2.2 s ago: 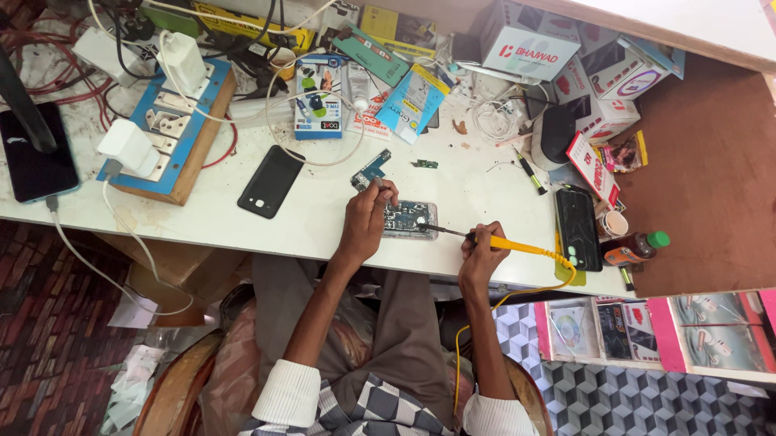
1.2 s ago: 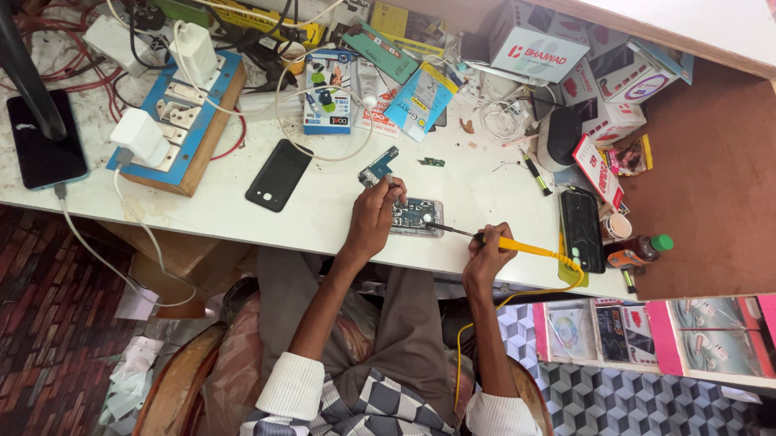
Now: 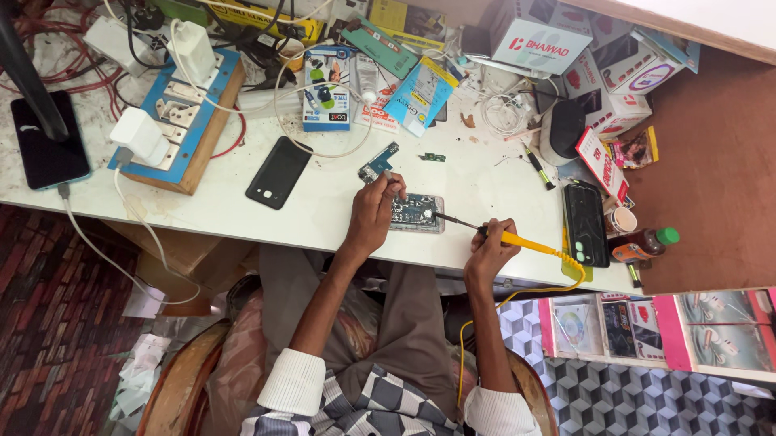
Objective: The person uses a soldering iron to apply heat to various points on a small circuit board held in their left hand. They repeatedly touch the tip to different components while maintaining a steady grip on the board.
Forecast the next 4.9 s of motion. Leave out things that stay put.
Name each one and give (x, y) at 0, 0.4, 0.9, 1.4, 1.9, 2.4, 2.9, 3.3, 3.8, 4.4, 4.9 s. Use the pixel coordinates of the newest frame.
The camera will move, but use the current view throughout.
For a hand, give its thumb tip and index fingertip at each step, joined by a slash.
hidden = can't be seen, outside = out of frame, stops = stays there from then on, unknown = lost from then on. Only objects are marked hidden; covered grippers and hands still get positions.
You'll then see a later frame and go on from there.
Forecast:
right hand: (495, 219)/(492, 233) (493, 216)/(487, 230) (489, 213)/(480, 225) (484, 216)/(479, 230) (504, 215)/(497, 218) (497, 214)/(489, 215) (488, 216)/(483, 221) (484, 214)/(480, 222) (481, 218)/(482, 225) (484, 215)/(486, 223) (507, 218)/(505, 226)

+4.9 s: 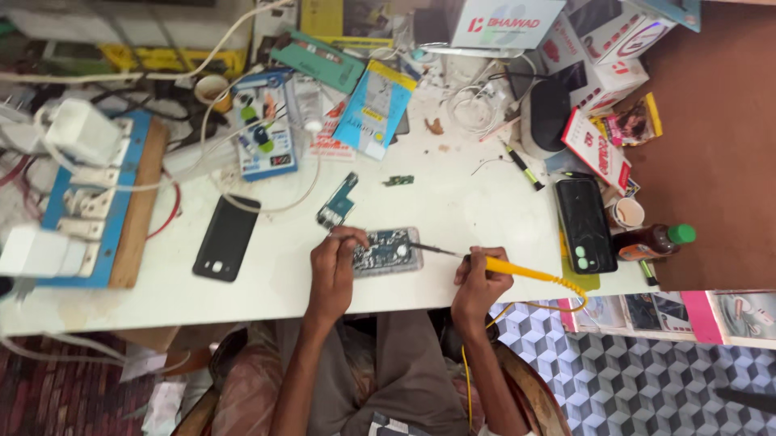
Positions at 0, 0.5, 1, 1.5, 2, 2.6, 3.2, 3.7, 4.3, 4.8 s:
yellow soldering iron: (495, 265) (499, 264) (476, 257) (470, 257) (473, 260) (482, 262) (481, 260) (479, 258) stops
right hand: (476, 247)/(475, 255) (482, 246)/(480, 256) (458, 243)/(458, 252) (451, 243)/(453, 250) (451, 246)/(455, 256) (464, 246)/(463, 259) (465, 244)/(463, 255) (465, 242)/(460, 252) (458, 241)/(455, 249) (455, 242)/(451, 249)

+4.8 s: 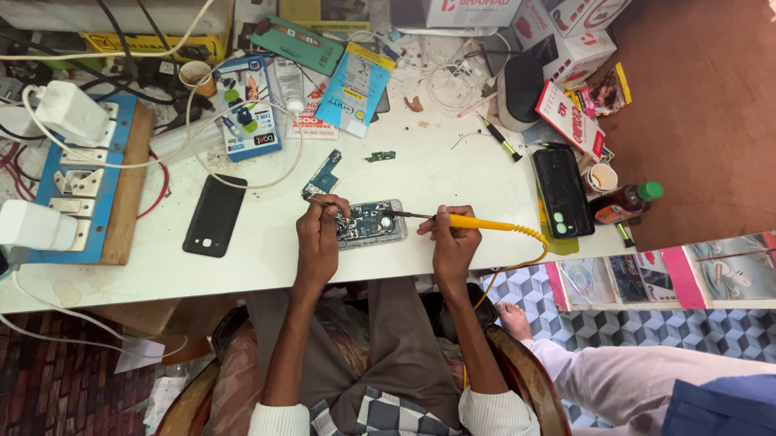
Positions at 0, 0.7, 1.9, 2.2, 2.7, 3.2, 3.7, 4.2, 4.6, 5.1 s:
left hand: (332, 202)/(345, 211) (331, 201)/(343, 211) (330, 201)/(342, 209) (331, 202)/(343, 211) (330, 204)/(341, 213) (331, 202)/(344, 209) (334, 202)/(346, 204) (333, 203)/(345, 203) (335, 208)/(347, 198) (326, 198)/(339, 191)

